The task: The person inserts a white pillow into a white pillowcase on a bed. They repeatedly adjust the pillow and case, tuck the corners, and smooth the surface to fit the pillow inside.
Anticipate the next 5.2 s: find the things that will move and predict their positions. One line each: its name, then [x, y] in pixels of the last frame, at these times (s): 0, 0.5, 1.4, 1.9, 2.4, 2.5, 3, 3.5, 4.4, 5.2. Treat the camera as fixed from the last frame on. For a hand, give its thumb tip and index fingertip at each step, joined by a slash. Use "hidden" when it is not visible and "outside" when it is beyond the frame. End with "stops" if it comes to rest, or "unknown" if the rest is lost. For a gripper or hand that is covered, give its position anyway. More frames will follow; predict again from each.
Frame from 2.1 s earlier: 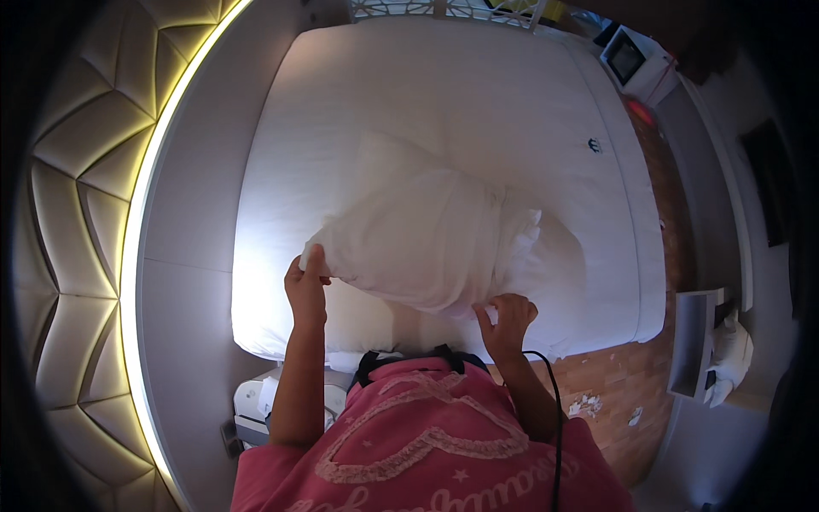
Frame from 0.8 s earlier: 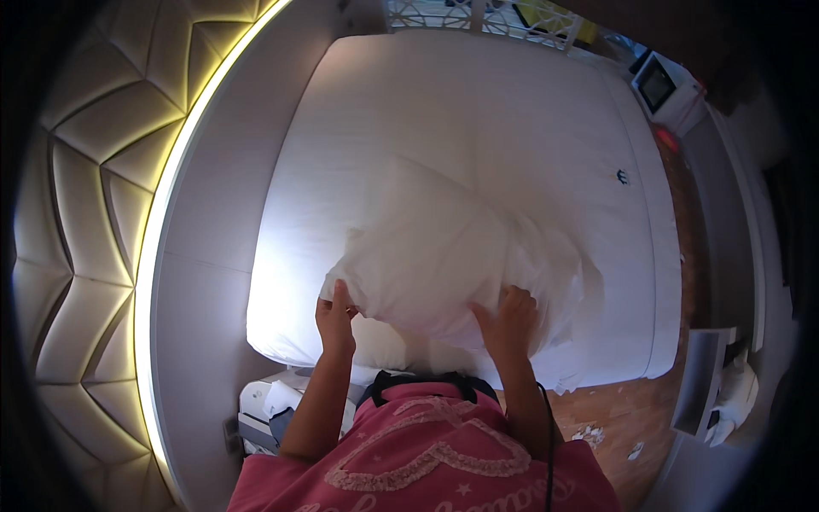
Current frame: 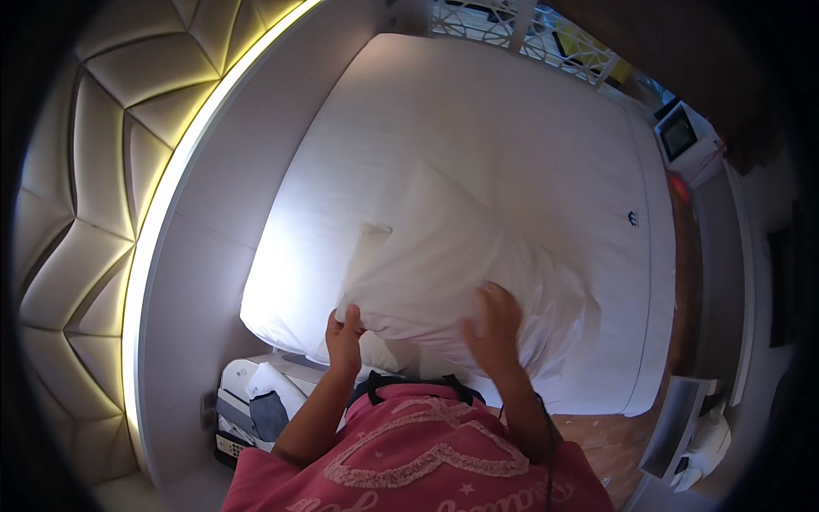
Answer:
white pillow: [467, 284] [460, 281] [472, 277] [471, 281] [477, 292] [476, 296] [487, 306] [486, 324] [482, 335] [473, 259]
white pillowcase: [454, 275] [448, 272] [459, 272] [462, 277] [455, 285] [451, 289] [453, 291] [450, 315] [451, 332] [416, 251]
left hand: [353, 305]/[355, 304] [352, 300]/[356, 302] [363, 283]/[364, 286] [374, 311]/[360, 287] [431, 322]/[408, 277] [423, 327]/[402, 283] [446, 317]/[454, 285] [464, 265]/[446, 258] [440, 310]/[419, 289] [398, 318]/[378, 303]
right hand: [466, 324]/[481, 294] [431, 348]/[433, 315] [452, 353]/[451, 349] [452, 371]/[452, 368] [479, 322]/[492, 293] [496, 325]/[515, 298] [526, 304]/[535, 309] [517, 339]/[526, 347] [508, 347]/[540, 316] [515, 332]/[526, 325]

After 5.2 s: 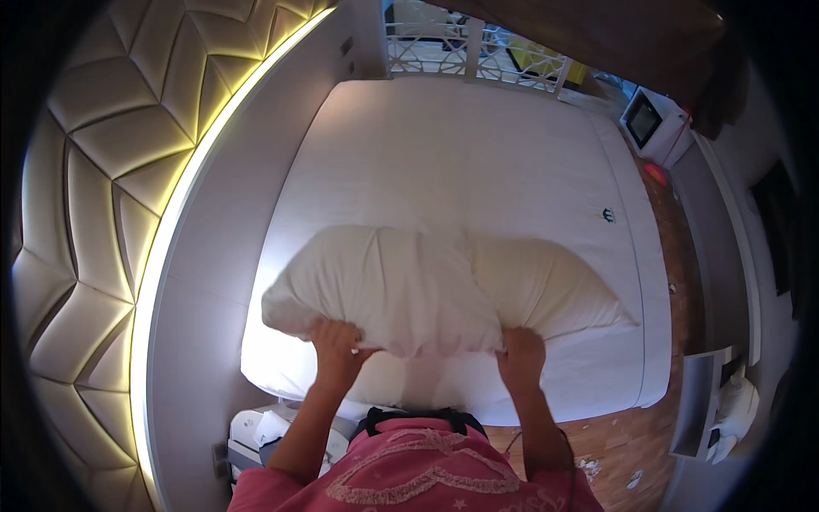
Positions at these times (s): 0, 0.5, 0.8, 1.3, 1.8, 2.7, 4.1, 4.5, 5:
white pillow: [442, 288] [443, 337] [445, 339] [450, 343] [453, 346] [450, 346] [453, 349] [451, 351] [453, 356]
white pillowcase: [386, 289] [378, 338] [387, 344] [395, 348] [407, 350] [405, 347] [419, 352] [414, 355] [425, 361]
left hand: [380, 352]/[358, 341] [388, 370]/[382, 366] [432, 345]/[425, 330] [448, 359]/[435, 322] [448, 369]/[434, 332] [462, 360]/[452, 322] [461, 362]/[453, 326] [465, 373]/[458, 337] [462, 356]/[454, 324]
right hand: [497, 350]/[506, 342] [444, 357]/[462, 341] [465, 346]/[476, 341] [471, 351]/[487, 347] [511, 331]/[519, 331] [475, 304]/[481, 312] [529, 381]/[538, 368] [505, 301]/[511, 301] [519, 302]/[528, 293]

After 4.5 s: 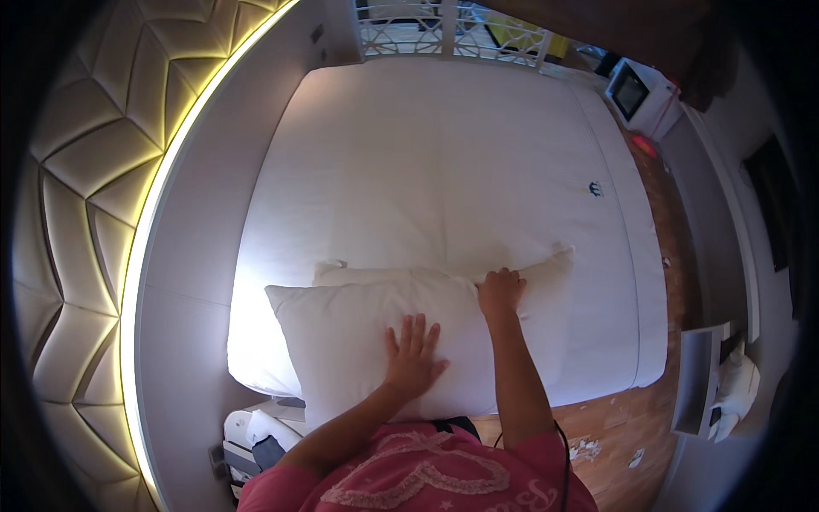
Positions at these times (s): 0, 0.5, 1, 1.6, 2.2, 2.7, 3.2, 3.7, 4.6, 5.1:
white pillow: [429, 339] [432, 345] [429, 346] [416, 276] [423, 321] [430, 331] [427, 331] [421, 337] stops
white pillowcase: [390, 346] [402, 351] [399, 357] [358, 280] [375, 327] [386, 334] [395, 337] [393, 341] [399, 341] [399, 345]
left hand: [445, 362]/[434, 324] [440, 345]/[429, 311] [405, 315]/[377, 312] [370, 346]/[346, 337] [411, 376]/[406, 355] [426, 349]/[419, 320] [463, 351]/[459, 349] [457, 357]/[456, 351] [422, 311]/[417, 314] [418, 326]/[414, 328]
right hand: [484, 283]/[490, 282] [499, 283]/[508, 273] [464, 332]/[486, 307] [470, 330]/[480, 297] [464, 354]/[480, 348] [477, 333]/[500, 319] [513, 315]/[519, 312] [494, 274]/[502, 269] [452, 297]/[456, 293] [447, 286]/[456, 285]

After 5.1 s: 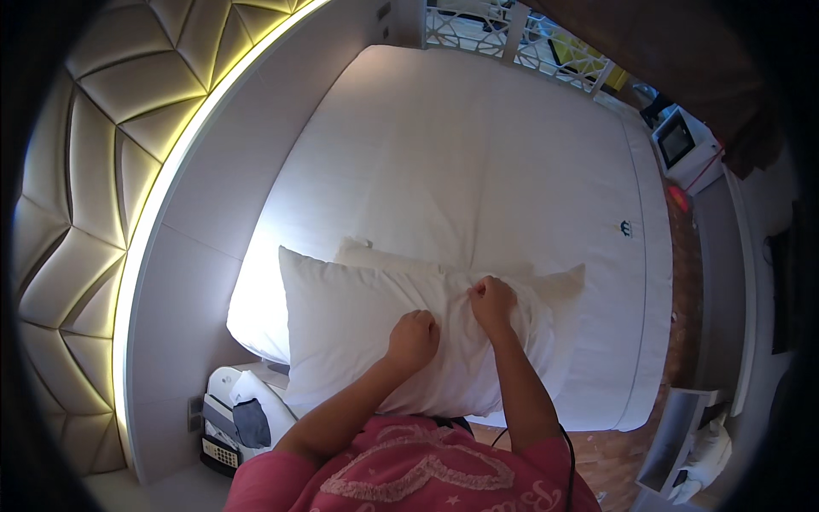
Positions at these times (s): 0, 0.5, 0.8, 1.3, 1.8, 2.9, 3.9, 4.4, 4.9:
white pillow: [433, 339] [433, 337] [433, 332] [435, 336] [434, 333] [432, 338] [403, 330] [394, 335] [389, 332]
white pillowcase: [409, 339] [410, 337] [407, 331] [416, 335] [417, 332] [419, 338] [392, 332] [388, 334] [385, 333]
left hand: [433, 325]/[429, 326] [431, 328]/[424, 318] [448, 348]/[434, 310] [442, 377]/[434, 364] [451, 377]/[443, 368] [420, 400]/[420, 380] [329, 374]/[318, 387] [323, 384]/[335, 378] [336, 379]/[337, 367]
right hand: [469, 292]/[477, 292] [488, 288]/[492, 290] [506, 276]/[511, 276] [482, 353]/[495, 350] [496, 346]/[505, 345] [491, 396]/[496, 394] [374, 350]/[365, 316] [329, 332]/[315, 310] [316, 335]/[306, 320]

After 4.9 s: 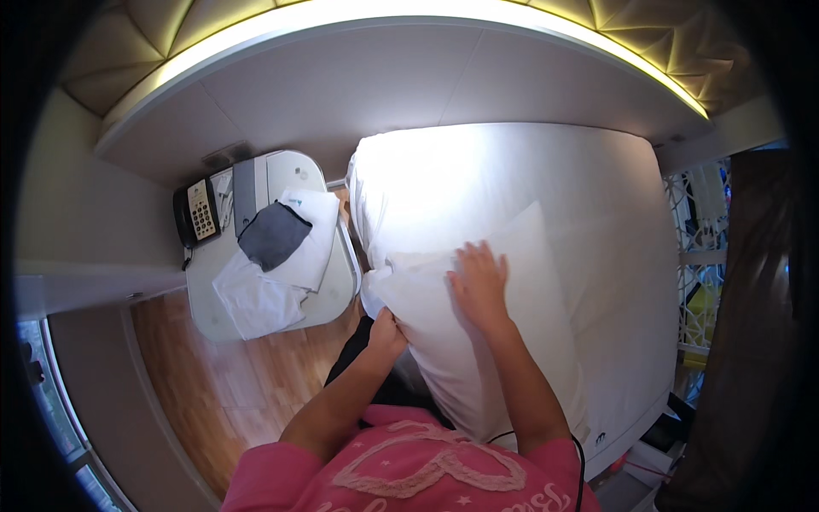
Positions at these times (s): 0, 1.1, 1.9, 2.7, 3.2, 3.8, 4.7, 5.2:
white pillow: [493, 339] [495, 340] [482, 326] [502, 365] [507, 371] [501, 371] [508, 365] [502, 368]
white pillowcase: [489, 335] [492, 338] [481, 319] [498, 355] [504, 357] [499, 353] [504, 351] [496, 356]
left hand: [394, 299]/[406, 292] [426, 292]/[408, 292] [429, 293]/[408, 277] [473, 331]/[497, 308] [500, 359]/[522, 338] [508, 348]/[526, 324] [507, 375]/[535, 353] [540, 327]/[547, 294]
right hand: [455, 274]/[461, 254] [469, 277]/[485, 248] [544, 206]/[556, 213] [532, 386]/[557, 387] [511, 412]/[535, 410] [459, 428]/[456, 432] [507, 432]/[514, 440] [534, 364]/[557, 361]

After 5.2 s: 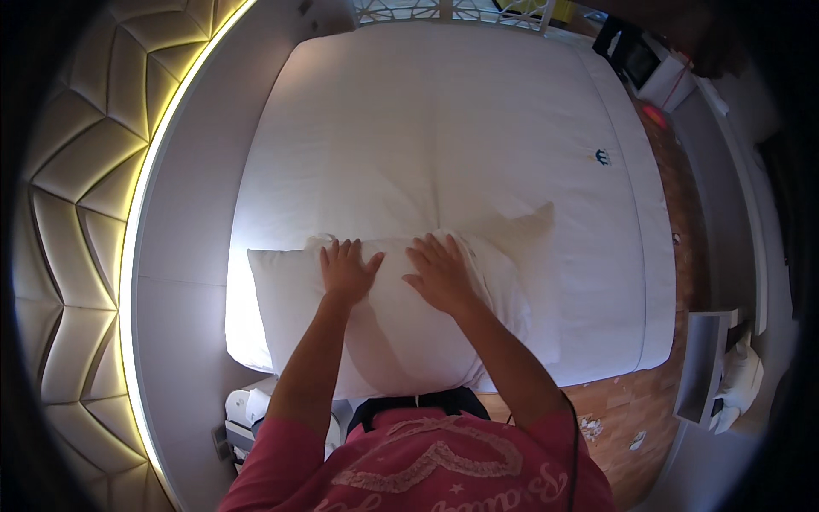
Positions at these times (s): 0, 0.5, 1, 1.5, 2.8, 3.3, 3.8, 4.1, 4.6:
white pillow: [409, 311] [409, 320] [390, 290] [402, 297] [414, 320] [404, 325] [407, 326] [409, 324] [419, 319]
white pillowcase: [390, 316] [382, 326] [347, 296] [348, 303] [369, 332] [372, 333] [377, 335] [381, 330] [377, 327]
left hand: [381, 257]/[355, 238] [393, 288]/[361, 276] [366, 305]/[323, 303] [358, 366]/[354, 356] [447, 356]/[434, 310] [377, 275]/[372, 260] [371, 279]/[357, 268] [386, 281]/[369, 264] [460, 305]/[473, 280]
right hand: [412, 277]/[424, 243] [442, 291]/[454, 237] [464, 287]/[491, 261] [448, 356]/[453, 330] [471, 284]/[478, 289] [456, 247]/[459, 248] [469, 251]/[473, 249] [486, 247]/[489, 247] [477, 348]/[491, 346]

